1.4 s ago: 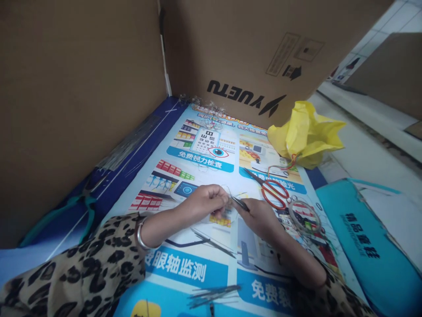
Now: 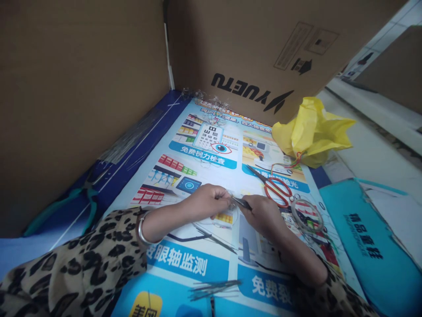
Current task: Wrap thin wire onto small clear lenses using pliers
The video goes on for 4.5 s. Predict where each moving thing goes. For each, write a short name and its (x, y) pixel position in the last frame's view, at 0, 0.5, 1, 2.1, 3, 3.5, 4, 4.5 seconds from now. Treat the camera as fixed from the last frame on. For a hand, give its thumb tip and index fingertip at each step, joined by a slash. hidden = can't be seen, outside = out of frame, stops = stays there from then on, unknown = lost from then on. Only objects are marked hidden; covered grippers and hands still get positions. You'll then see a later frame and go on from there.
small dark metal pliers: (245, 204) (245, 202) (255, 192) (254, 198) (241, 208) stops
right hand: (240, 203)/(246, 211) (243, 202)/(244, 204) (244, 193)/(244, 195) (238, 200)/(241, 206) (245, 202)/(241, 200) (244, 197)/(248, 201) (242, 198)/(247, 204) (247, 206)/(247, 207)

